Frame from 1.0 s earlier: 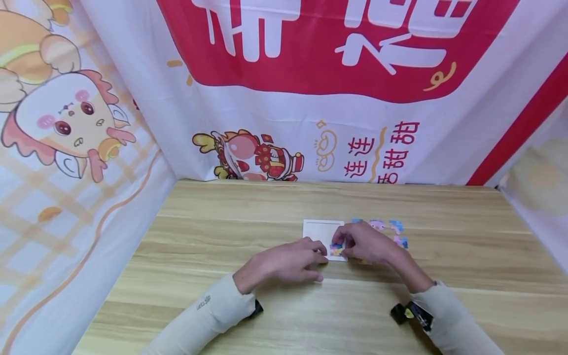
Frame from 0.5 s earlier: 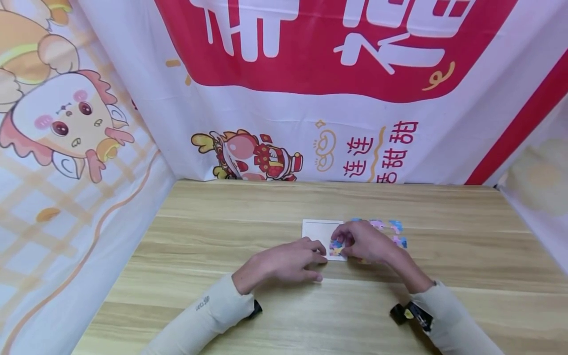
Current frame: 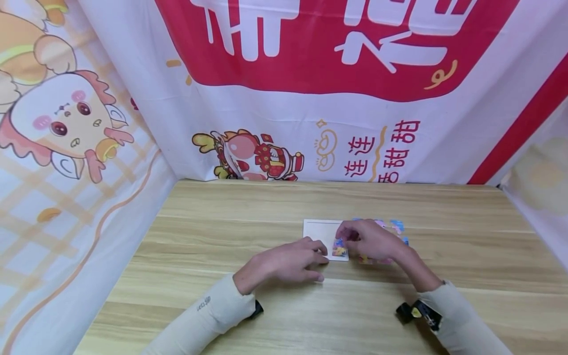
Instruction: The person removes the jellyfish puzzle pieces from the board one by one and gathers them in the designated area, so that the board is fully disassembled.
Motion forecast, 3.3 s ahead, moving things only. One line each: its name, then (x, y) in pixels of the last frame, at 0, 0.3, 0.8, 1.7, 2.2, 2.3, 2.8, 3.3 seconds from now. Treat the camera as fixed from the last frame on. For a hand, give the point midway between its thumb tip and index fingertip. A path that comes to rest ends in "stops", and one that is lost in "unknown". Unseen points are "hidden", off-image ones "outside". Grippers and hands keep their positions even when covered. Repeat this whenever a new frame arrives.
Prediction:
blue and orange puzzle piece: (339, 248) (347, 248) (363, 250) (392, 251) (401, 257) (403, 258) (408, 258) (408, 258)
right hand: (337, 242) (343, 242) (358, 243) (383, 248) (393, 249) (395, 250) (400, 252) (401, 256)

